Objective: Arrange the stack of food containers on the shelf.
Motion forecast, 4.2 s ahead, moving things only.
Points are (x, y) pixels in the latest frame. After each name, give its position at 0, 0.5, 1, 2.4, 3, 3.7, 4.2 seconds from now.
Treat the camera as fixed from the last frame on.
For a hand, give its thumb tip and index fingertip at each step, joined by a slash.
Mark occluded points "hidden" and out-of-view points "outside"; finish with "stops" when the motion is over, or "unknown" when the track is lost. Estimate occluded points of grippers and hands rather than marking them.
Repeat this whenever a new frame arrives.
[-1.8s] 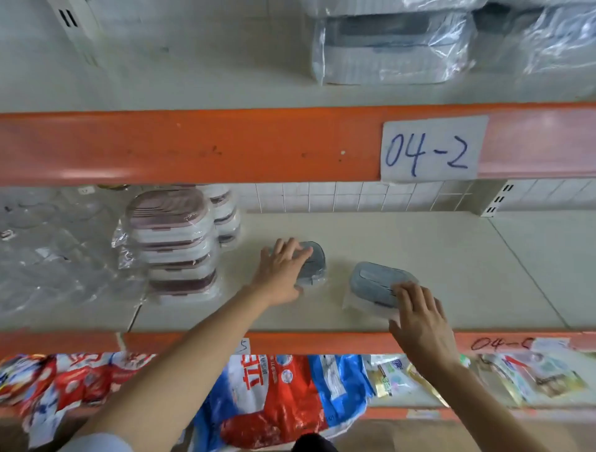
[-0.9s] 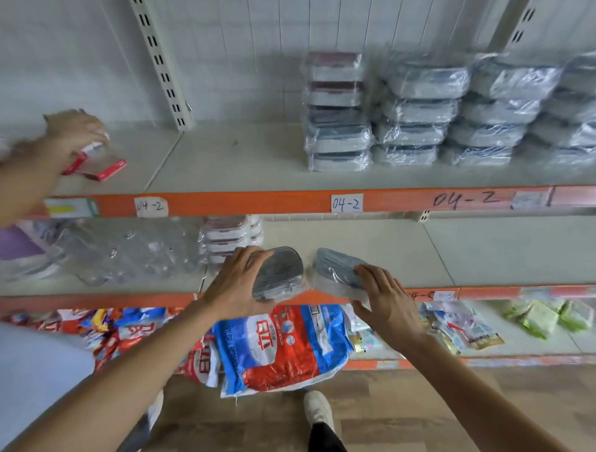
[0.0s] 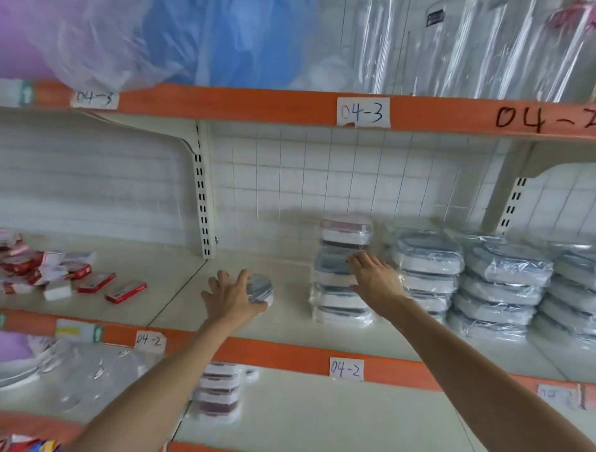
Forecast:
blue-lidded food container: (258, 290) (287, 303) (274, 255) (344, 247) (349, 247) stops
left hand: (266, 304)/(248, 279) (267, 299)/(289, 275) (274, 271)/(269, 240) (336, 281)/(324, 252) (299, 292)/(296, 276) outside/(203, 420) (198, 418)/(197, 400)
right hand: (346, 279)/(345, 250) (344, 273)/(344, 256) (350, 268)/(350, 258) (357, 264)/(352, 239) (334, 277)/(326, 253) outside/(230, 418) (231, 388)/(229, 355)

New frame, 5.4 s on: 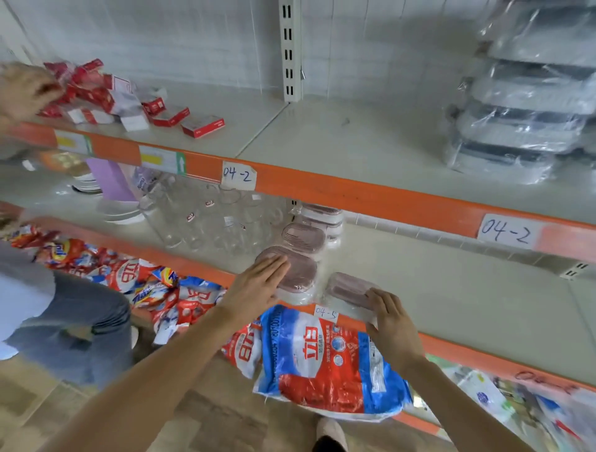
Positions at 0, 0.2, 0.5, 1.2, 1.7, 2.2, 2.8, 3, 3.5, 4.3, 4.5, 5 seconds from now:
pink-lidded food container: (351, 294) (332, 306) (325, 238) (374, 122) (372, 110) (367, 112) (380, 117) (381, 115) (386, 114) stops
pink-lidded food container: (287, 269) (265, 267) (245, 179) (305, 119) (351, 76) (375, 84) (388, 90) (388, 88) (389, 77) (395, 83) stops
left hand: (277, 298)/(289, 259) (235, 319)/(249, 262) (229, 215)/(220, 145) (295, 133)/(292, 96) (343, 85)/(347, 44) (353, 99)/(355, 56) (370, 104)/(369, 71) (371, 102)/(376, 62) (370, 78)/(371, 46) (305, 166)/(308, 154) (259, 249)/(272, 210) (257, 293)/(264, 276)
right hand: (372, 326)/(370, 294) (361, 337)/(353, 289) (384, 304)/(375, 242) (408, 137)/(390, 117) (405, 98)/(399, 78) (400, 96)/(390, 68) (404, 95)/(399, 68) (403, 89)/(400, 63) (415, 81)/(406, 59) (357, 174)/(350, 158) (327, 253)/(320, 226) (304, 293)/(306, 265)

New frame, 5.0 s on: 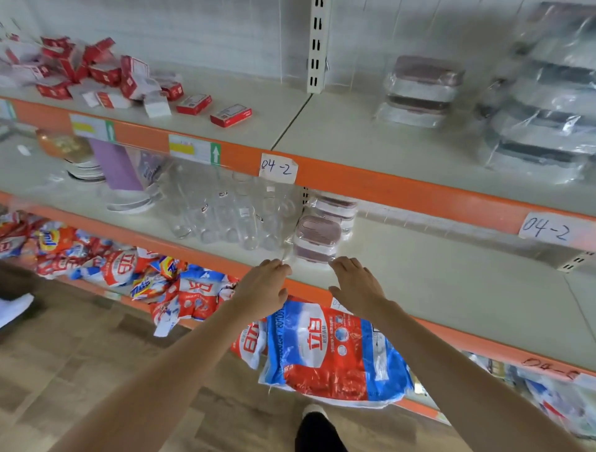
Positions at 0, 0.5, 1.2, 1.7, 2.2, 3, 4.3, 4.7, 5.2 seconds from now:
pink-lidded food container: (318, 234) (313, 233) (374, 288) (369, 308) (413, 198) (423, 39) (427, 58) stops
pink-lidded food container: (315, 254) (315, 254) (325, 264) (306, 281) (319, 165) (353, 32) (434, 31) stops
left hand: (287, 284)/(291, 268) (287, 267)/(288, 252) (317, 280)/(320, 242) (304, 309)/(305, 251) (317, 201)/(306, 134) (359, 53)/(343, 11) (418, 63)/(396, 13) (412, 61)/(392, 16) (424, 32)/(418, 0)
right hand: (330, 283)/(330, 257) (308, 246)/(326, 216) (365, 308)/(390, 283) (360, 332)/(387, 283) (401, 237)/(438, 162) (419, 63)/(438, 14) (439, 48)/(452, 1) (441, 43)/(450, 1) (442, 54)/outside

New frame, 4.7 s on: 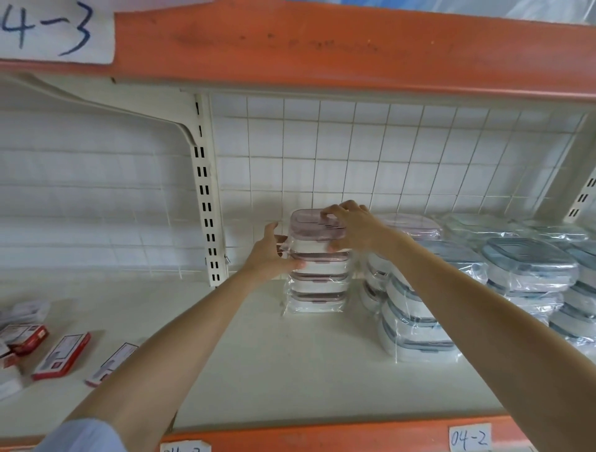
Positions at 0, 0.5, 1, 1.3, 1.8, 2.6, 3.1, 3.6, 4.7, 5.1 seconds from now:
pink-lidded food container: hidden hidden hidden hidden hidden hidden (264, 396) (261, 381) outside outside
pink-lidded food container: (263, 375) (263, 375) (263, 375) (263, 375) (263, 375) (263, 375) (263, 375) (263, 375) (261, 428) outside
left hand: (306, 264)/(278, 222) (309, 247)/(296, 217) (300, 252)/(289, 221) (279, 274)/(272, 255) (256, 370)/(243, 354) outside outside (245, 424)/(241, 408) outside/(256, 437) outside
right hand: (325, 251)/(321, 216) (329, 259)/(321, 216) (330, 245)/(322, 209) (326, 269)/(311, 249) (302, 359)/(284, 336) outside outside/(278, 436) (271, 384)/(277, 351) outside outside

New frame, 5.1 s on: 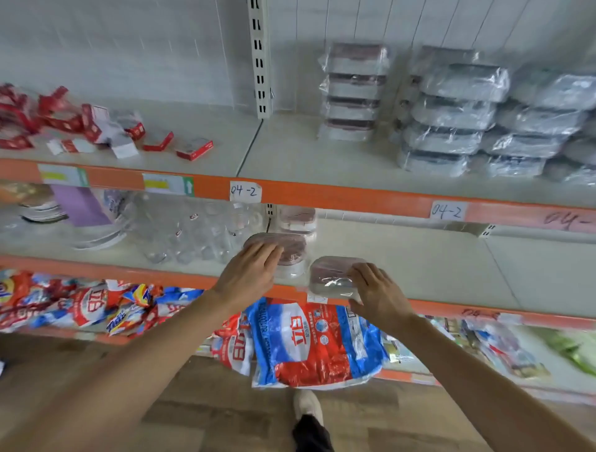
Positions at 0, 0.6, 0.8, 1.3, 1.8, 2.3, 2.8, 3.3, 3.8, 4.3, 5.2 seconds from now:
pink-lidded food container: (335, 277) (347, 173) (344, 153) (355, 154) stops
pink-lidded food container: (278, 252) (280, 147) (275, 143) (354, 116) (343, 127) (352, 128) (352, 128) (359, 125) stops
left hand: (261, 281)/(270, 251) (261, 188)/(260, 143) (257, 181)/(257, 136) (338, 141)/(345, 111) (335, 152)/(325, 108) (342, 149)/(337, 102) (338, 145)/(331, 107) (315, 144)/(311, 129) (269, 250)/(265, 229) (271, 283)/(264, 262) (282, 240)/(273, 221)
right hand: (359, 313)/(355, 282) (368, 204)/(372, 169) (360, 174)/(359, 145) (390, 103)/(381, 90) (360, 142)/(347, 100) (364, 145)/(362, 112) (364, 145)/(360, 109) (374, 146)/(367, 114) (336, 256)/(326, 219) (319, 285)/(313, 254) (304, 237)/(313, 206)

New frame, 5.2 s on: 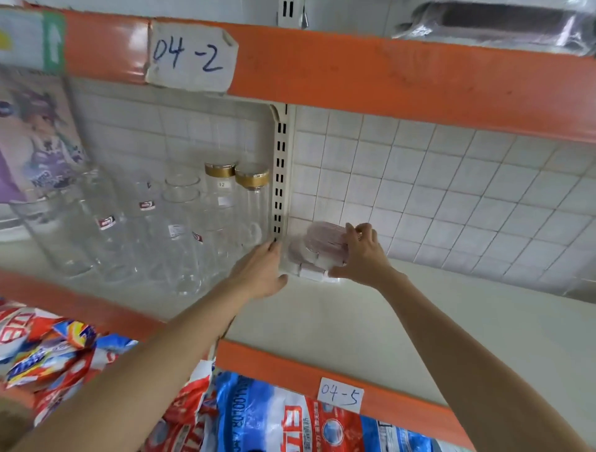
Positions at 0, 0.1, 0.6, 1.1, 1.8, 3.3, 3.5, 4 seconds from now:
pink-lidded food container: (327, 244) (346, 260) (384, 314) (392, 321) (594, 379) (515, 51) (504, 41) outside
pink-lidded food container: (307, 265) (308, 257) (326, 280) (323, 298) hidden outside outside outside
left hand: (288, 271)/(279, 238) (306, 269)/(291, 231) (322, 309)/(313, 254) (318, 339)/(302, 278) outside/(203, 174) (266, 4)/outside (282, 11)/outside (286, 35)/outside
right hand: (326, 272)/(347, 225) (347, 295)/(369, 248) (370, 342)/(409, 302) (381, 354)/(417, 311) outside outside outside outside

